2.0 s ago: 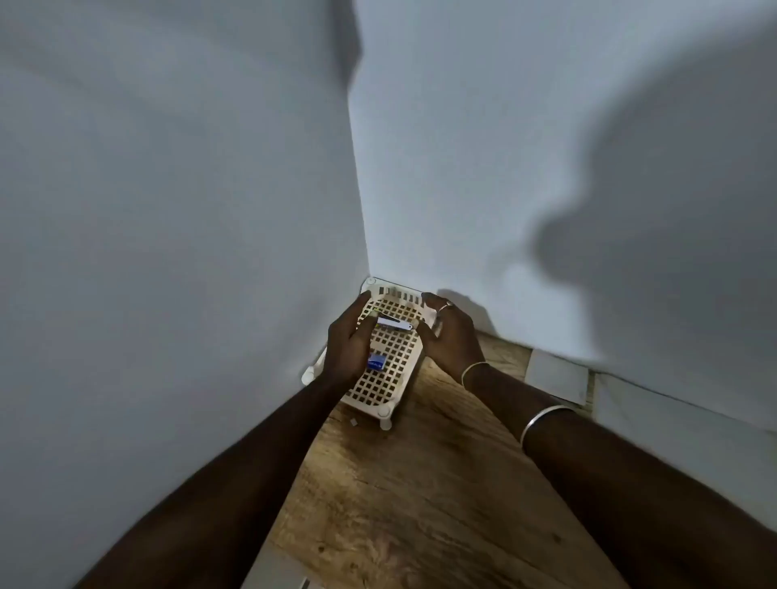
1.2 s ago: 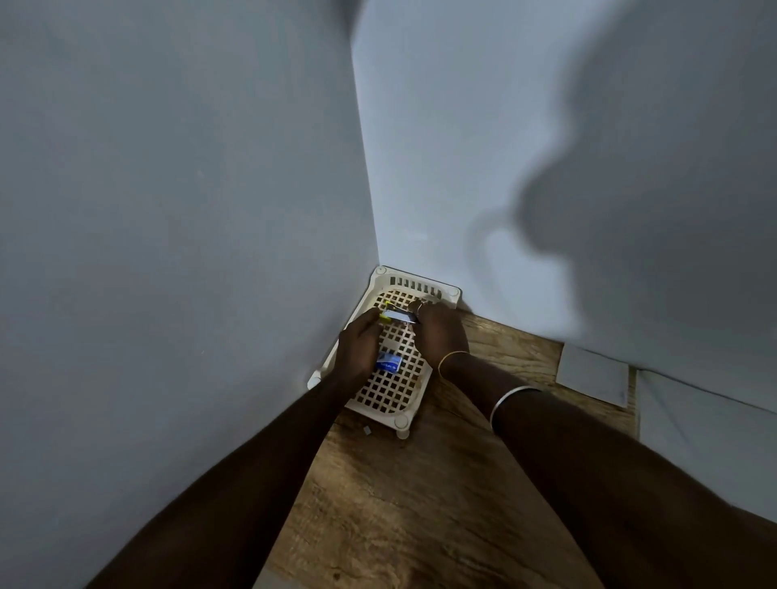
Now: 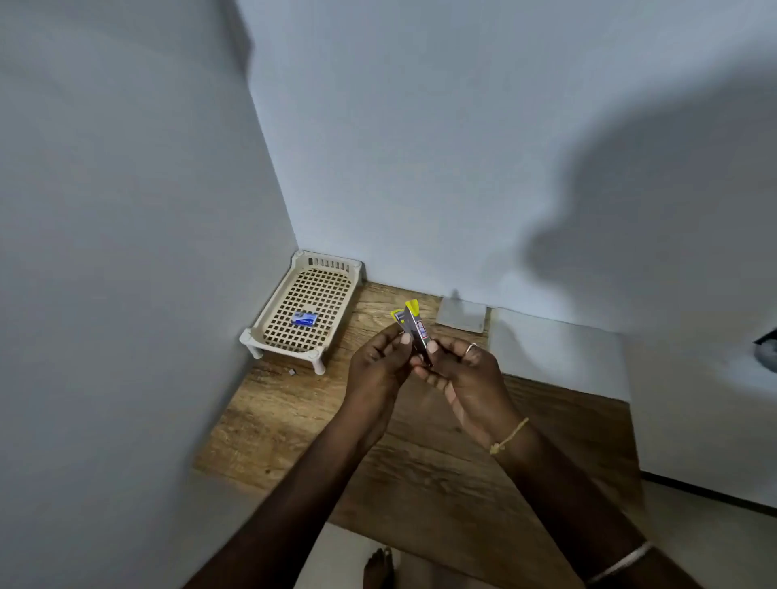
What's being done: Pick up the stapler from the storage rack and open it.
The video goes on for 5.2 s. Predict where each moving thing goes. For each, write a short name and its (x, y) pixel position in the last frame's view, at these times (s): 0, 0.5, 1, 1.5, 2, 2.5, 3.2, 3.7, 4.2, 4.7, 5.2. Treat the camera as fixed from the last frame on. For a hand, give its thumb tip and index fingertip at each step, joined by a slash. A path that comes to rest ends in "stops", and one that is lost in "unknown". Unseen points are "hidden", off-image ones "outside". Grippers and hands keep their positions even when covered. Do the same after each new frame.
yellow and silver stapler: (414, 330) (500, 391) (497, 398) (489, 407) (494, 391) (481, 383) (482, 390) (483, 390) (484, 401) (485, 406) (491, 417)
left hand: (412, 341)/(418, 327) (500, 401)/(512, 395) (494, 398)/(502, 396) (486, 406)/(493, 401) (452, 350)/(455, 344) (437, 347)/(439, 333) (446, 345)/(451, 333) (448, 342)/(456, 330) (448, 352)/(456, 340) (449, 370)/(458, 347) (459, 384)/(468, 356)
right hand: (428, 348)/(419, 341) (505, 414)/(504, 402) (499, 418)/(493, 413) (490, 427)/(484, 419) (504, 392)/(509, 383) (494, 409)/(499, 388) (458, 333)/(436, 328) (464, 337)/(441, 331) (459, 345)/(446, 343) (454, 367)/(455, 363) (472, 374)/(468, 376)

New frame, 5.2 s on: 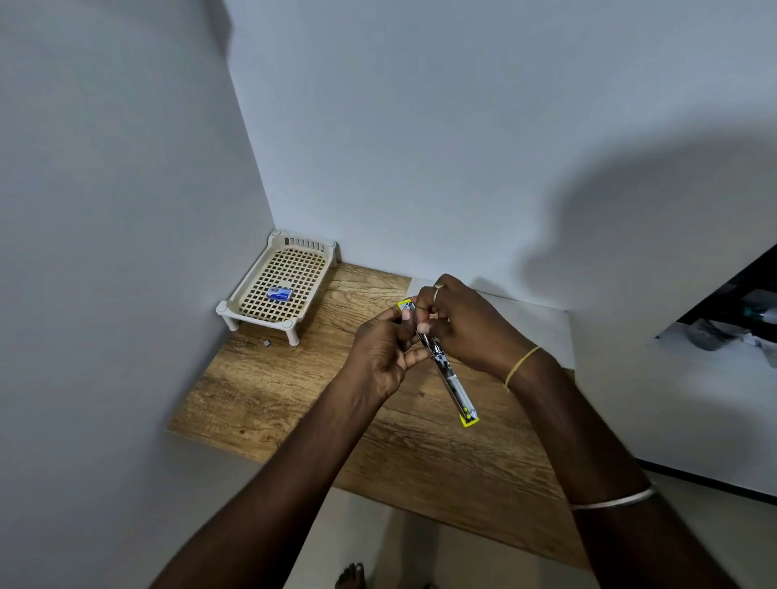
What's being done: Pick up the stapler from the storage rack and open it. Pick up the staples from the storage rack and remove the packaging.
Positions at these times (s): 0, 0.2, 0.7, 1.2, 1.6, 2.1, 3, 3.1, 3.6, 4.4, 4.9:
yellow and silver stapler: (439, 359) (442, 361) (441, 378) (422, 353) (418, 341) (431, 358) (419, 415) stops
left hand: (416, 338)/(423, 312) (421, 330)/(426, 314) (420, 351)/(428, 327) (404, 316)/(411, 302) (393, 300)/(400, 292) (398, 339)/(399, 327) (387, 410)/(382, 392) (385, 409)/(381, 392) (384, 413)/(381, 393) (345, 385)/(340, 367) (264, 319)/(260, 300)
right hand: (426, 326)/(421, 325) (435, 328)/(427, 327) (435, 350)/(431, 345) (437, 347)/(423, 331) (443, 322)/(450, 323) (448, 382)/(460, 388) (436, 431)/(441, 426) (436, 429)/(441, 424) (436, 433)/(442, 425) (422, 380)/(427, 374) (326, 311)/(329, 302)

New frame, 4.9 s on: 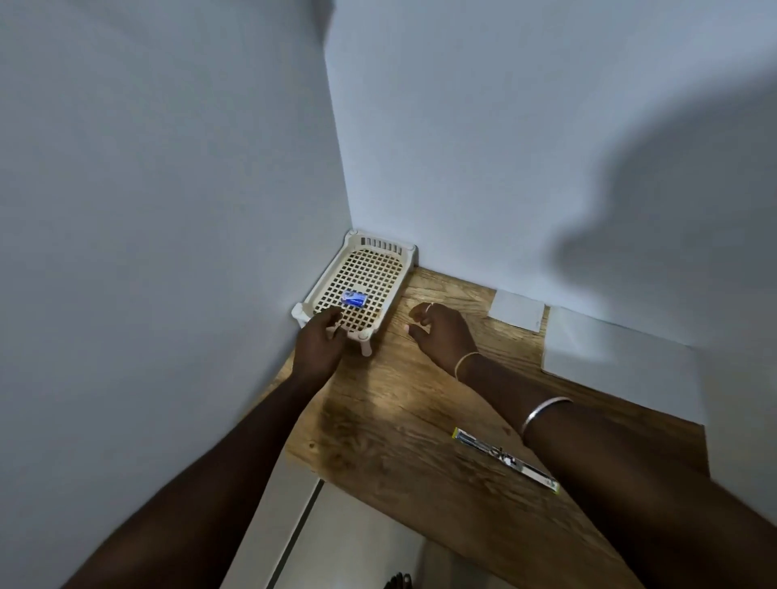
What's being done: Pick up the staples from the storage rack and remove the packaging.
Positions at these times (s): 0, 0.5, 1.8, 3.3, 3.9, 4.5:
small blue staple box: (353, 299) (353, 299) (428, 345) (481, 371) (476, 383) (475, 399)
left hand: (342, 331)/(338, 310) (336, 313)/(346, 296) (432, 356)/(425, 319) (481, 386)/(479, 353) (477, 400)/(472, 367) (478, 415)/(477, 378)
right hand: (408, 329)/(411, 318) (371, 304)/(373, 288) (440, 362)/(450, 336) (517, 398)/(522, 400) (504, 413)/(508, 400) (503, 424)/(505, 406)

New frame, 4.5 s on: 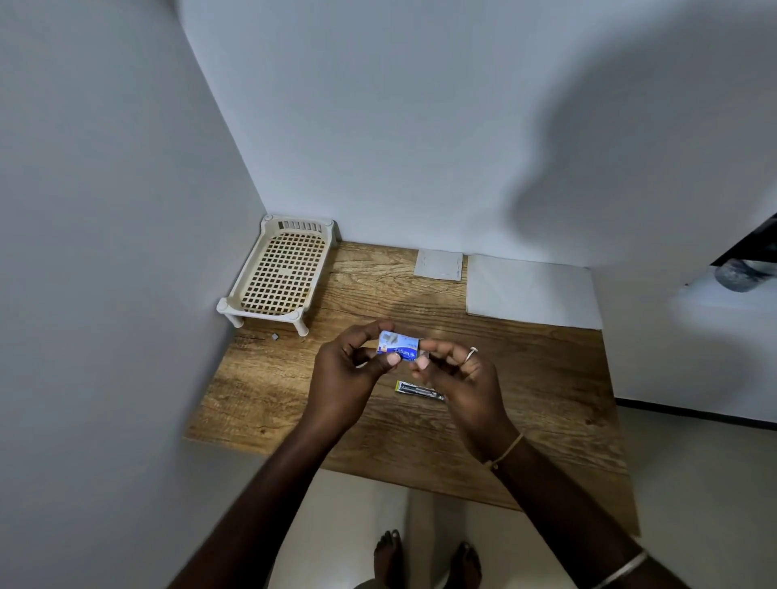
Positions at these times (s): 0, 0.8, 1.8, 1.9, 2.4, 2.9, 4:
small blue staple box: (398, 346) (398, 364) (409, 422) (409, 423) (407, 427) (414, 433) (412, 433)
strip of metal staples: hidden (427, 366) (433, 423) (433, 423) (429, 426) stops
left hand: (398, 358)/(391, 325) (399, 377)/(391, 350) (411, 437)/(406, 413) (409, 438)/(405, 413) (402, 443)/(401, 414) (417, 445)/(423, 418) (401, 431)/(402, 421)
right hand: (420, 360)/(420, 344) (424, 374)/(424, 361) (438, 426)/(435, 416) (438, 427)/(437, 417) (436, 432)/(435, 422) (439, 440)/(436, 424) (433, 440)/(430, 424)

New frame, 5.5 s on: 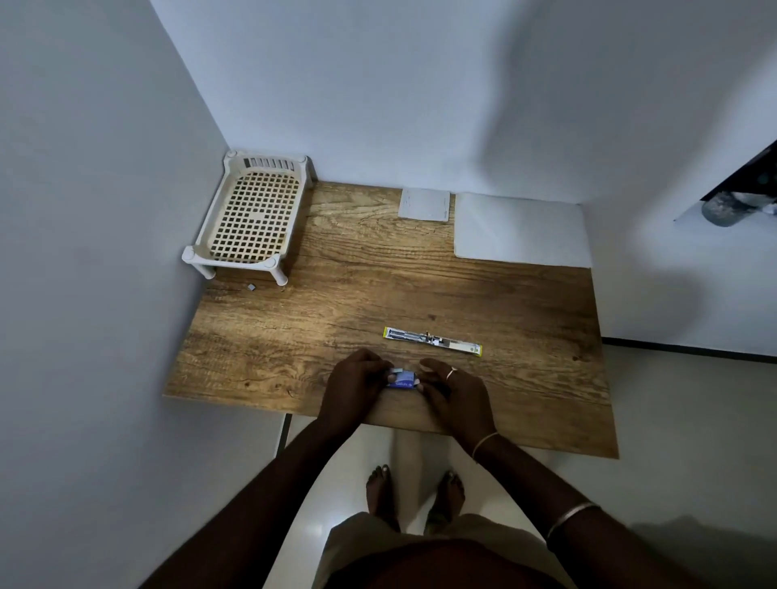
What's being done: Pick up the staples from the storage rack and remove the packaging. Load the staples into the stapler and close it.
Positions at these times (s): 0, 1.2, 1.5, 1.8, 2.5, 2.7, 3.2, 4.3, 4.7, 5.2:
strip of metal staples: (397, 370) (395, 371) (395, 370) (396, 370) (395, 370) (395, 370) (396, 370) (407, 339) (412, 337) (413, 335)
left hand: (388, 377)/(391, 367) (393, 376)/(392, 366) (390, 377)/(391, 366) (390, 376)/(391, 366) (391, 376)/(392, 364) (391, 376)/(392, 364) (392, 376)/(392, 364) (405, 345)/(409, 341) (408, 343)/(407, 334) (405, 336)/(410, 326)
right hand: (422, 384)/(423, 361) (418, 384)/(422, 358) (421, 386)/(419, 365) (422, 384)/(425, 359) (416, 385)/(424, 359) (417, 384)/(430, 362) (428, 386)/(421, 365) (423, 351)/(417, 335) (417, 340)/(417, 331) (421, 337)/(417, 329)

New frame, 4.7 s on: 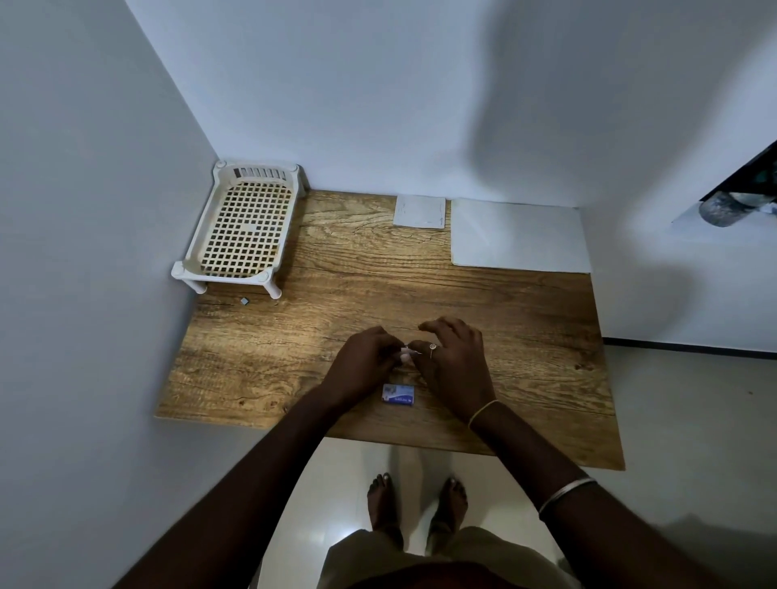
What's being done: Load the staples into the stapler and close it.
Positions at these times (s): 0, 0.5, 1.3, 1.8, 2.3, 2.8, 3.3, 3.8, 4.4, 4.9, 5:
left hand: (407, 357)/(406, 348) (404, 350)/(408, 339) (407, 350)/(414, 341) (402, 347)/(412, 337) (402, 346)/(412, 335) (395, 355)/(404, 341) (401, 349)/(398, 344) (391, 343)/(392, 336) (394, 352)/(396, 340) (399, 351)/(401, 346) (400, 351)/(401, 345)

